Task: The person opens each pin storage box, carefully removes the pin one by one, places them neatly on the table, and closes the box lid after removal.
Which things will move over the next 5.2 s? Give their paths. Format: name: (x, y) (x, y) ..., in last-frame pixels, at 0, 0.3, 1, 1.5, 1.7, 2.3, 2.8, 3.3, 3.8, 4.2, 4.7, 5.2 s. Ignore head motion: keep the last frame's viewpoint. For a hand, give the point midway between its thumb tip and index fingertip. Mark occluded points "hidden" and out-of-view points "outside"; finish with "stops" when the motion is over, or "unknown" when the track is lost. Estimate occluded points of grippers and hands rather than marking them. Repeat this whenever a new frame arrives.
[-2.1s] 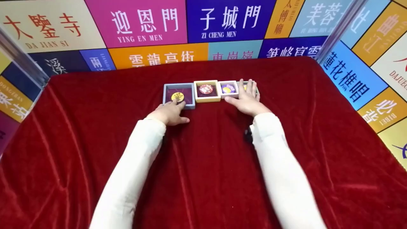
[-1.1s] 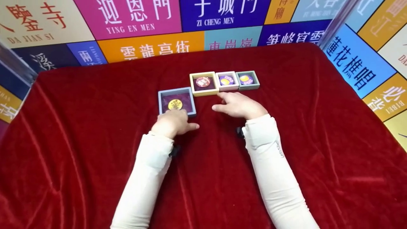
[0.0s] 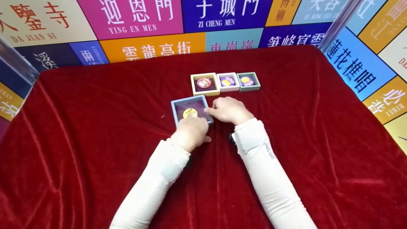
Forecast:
blue-gray pin display box: (191, 112) (201, 111) (218, 111) (221, 111) (221, 110) (220, 111) (220, 110) (221, 109) (222, 108) (220, 105) (219, 103) (216, 101)
round yellow pin: (190, 114) (199, 113) (216, 112) (218, 113) (219, 113) (218, 113) (218, 112) (220, 112) (220, 110) (219, 107) (217, 106) (214, 103)
left hand: (210, 130) (215, 131) (228, 129) (230, 130) (230, 130) (230, 130) (230, 130) (232, 129) (232, 127) (230, 122) (230, 121) (228, 111)
right hand: (215, 112) (225, 113) (241, 114) (244, 112) (241, 112) (241, 109) (241, 108) (242, 107) (241, 104) (234, 95) (233, 92) (228, 91)

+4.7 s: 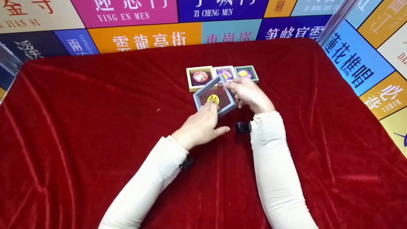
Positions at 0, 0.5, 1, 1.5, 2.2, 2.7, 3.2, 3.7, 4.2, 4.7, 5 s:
blue-gray pin display box: (215, 97) (212, 95) (207, 94) (204, 99) (205, 99) (202, 99) (203, 99) (206, 100) (210, 100) (215, 102) (215, 103)
round yellow pin: (213, 101) (210, 97) hidden hidden hidden hidden hidden hidden (205, 105) (207, 107) (208, 108)
left hand: (227, 116) (224, 105) (216, 92) (214, 94) (215, 93) (212, 93) (211, 94) (209, 94) (207, 93) stops
right hand: (230, 86) (224, 84) (212, 86) (206, 85) (206, 84) (204, 86) (206, 86) (211, 86) (223, 86) (235, 91) (237, 95)

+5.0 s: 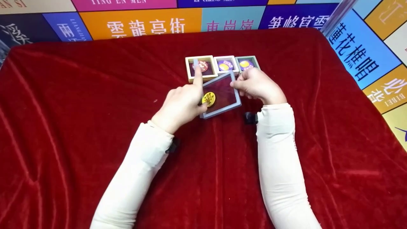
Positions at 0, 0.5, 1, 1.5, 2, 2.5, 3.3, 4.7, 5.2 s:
round yellow pin: (209, 99) (212, 102) (212, 102) (211, 101) (211, 100) (216, 99) (230, 94) (320, 68) (291, 77)
right hand: (239, 86) (239, 98) (232, 90) (213, 103) (213, 103) (218, 100) (232, 93) (322, 65) (294, 73)

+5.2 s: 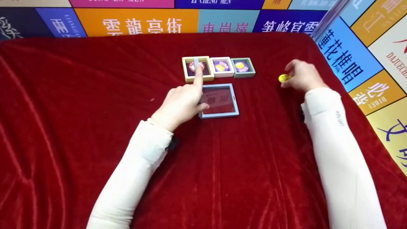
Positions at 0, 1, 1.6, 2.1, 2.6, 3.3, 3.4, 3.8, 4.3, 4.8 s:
blue-gray pin display box: (214, 97) (214, 97) (211, 99) (208, 98) (211, 98) (205, 96) (202, 96) (190, 95) (154, 84) (131, 78)
round yellow pin: (284, 78) (280, 86) stops
left hand: (210, 83) (209, 83) (209, 81) (193, 82) (209, 110) (211, 121) (207, 120) (195, 112) (162, 108) (141, 99)
right hand: (287, 75) (238, 83) (219, 95) (222, 112) (222, 121) (227, 114) (228, 119) (228, 118) (228, 118) (229, 121)

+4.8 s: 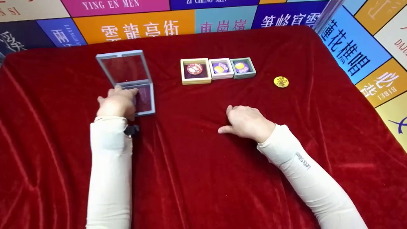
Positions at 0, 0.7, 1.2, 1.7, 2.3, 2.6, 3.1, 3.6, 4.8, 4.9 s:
pale yellow box with red pin: (196, 71) (196, 71) (196, 71) (196, 71) (194, 71) (194, 71) (196, 74) (216, 128) (225, 134) (225, 139)
left hand: (140, 103) (147, 103) (182, 109) (189, 113) (190, 124) (190, 125) (190, 123) (192, 125) (214, 128) (215, 130)
right hand: (229, 121) (229, 120) (230, 121) (227, 97) (198, 68) (198, 68) (200, 70) (220, 122) (231, 124) (236, 121)

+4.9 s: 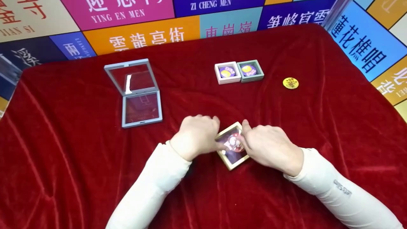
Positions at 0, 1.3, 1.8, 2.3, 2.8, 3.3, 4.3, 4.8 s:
pale yellow box with red pin: (235, 145) (231, 150) (227, 151) (231, 151) (235, 148) (236, 148) (243, 135) (240, 135)
left hand: (225, 136) (228, 147) (219, 128) (238, 137) (239, 143) (240, 142) (248, 135) (242, 138)
right hand: (245, 126) (243, 130) (239, 124) (249, 133) (249, 128) (253, 137) (246, 115) (238, 122)

